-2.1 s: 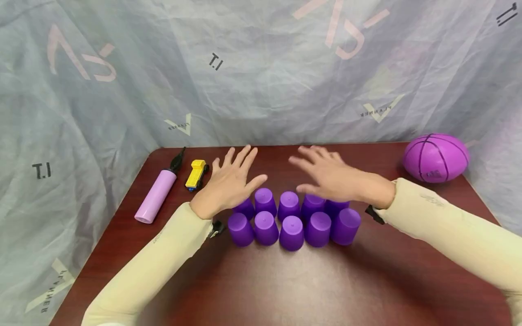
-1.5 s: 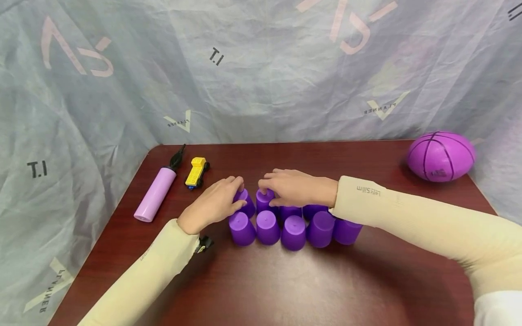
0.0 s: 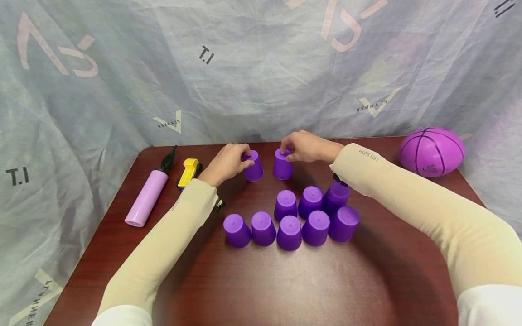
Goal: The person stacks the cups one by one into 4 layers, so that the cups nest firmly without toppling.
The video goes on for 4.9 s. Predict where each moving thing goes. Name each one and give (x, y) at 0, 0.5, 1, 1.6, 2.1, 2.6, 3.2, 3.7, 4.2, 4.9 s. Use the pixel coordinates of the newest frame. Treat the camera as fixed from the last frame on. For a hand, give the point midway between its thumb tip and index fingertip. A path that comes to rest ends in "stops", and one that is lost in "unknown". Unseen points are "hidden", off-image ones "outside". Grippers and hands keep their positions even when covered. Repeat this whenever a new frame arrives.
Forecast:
purple plastic cup: (285, 205) (285, 205) (285, 205) (287, 206) (273, 196) (228, 180) (229, 167) (233, 166) stops
purple plastic cup: (310, 201) (310, 201) (310, 201) (311, 202) (309, 191) (310, 164) (303, 162) stops
left hand: (255, 160) (259, 160) (287, 196) (289, 204) (272, 188) (230, 172) (231, 160) (236, 159) (232, 169) (232, 226)
right hand: (288, 157) (289, 159) (317, 189) (318, 200) (318, 184) (317, 158) (306, 155) (303, 155) (323, 163) (344, 197)

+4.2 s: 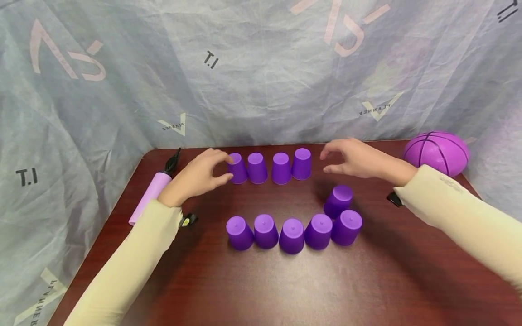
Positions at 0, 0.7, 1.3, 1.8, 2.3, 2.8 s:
purple plastic cup: (338, 200) (338, 200) (337, 201) (315, 163) (295, 145) (295, 145)
purple plastic cup: (239, 233) (239, 233) (241, 233) (233, 177) (242, 147) (244, 148)
left hand: (235, 172) (235, 228) (237, 233) (231, 174) (244, 139) (245, 140)
right hand: (326, 166) (347, 200) (345, 200) (324, 159) (298, 138) (299, 138)

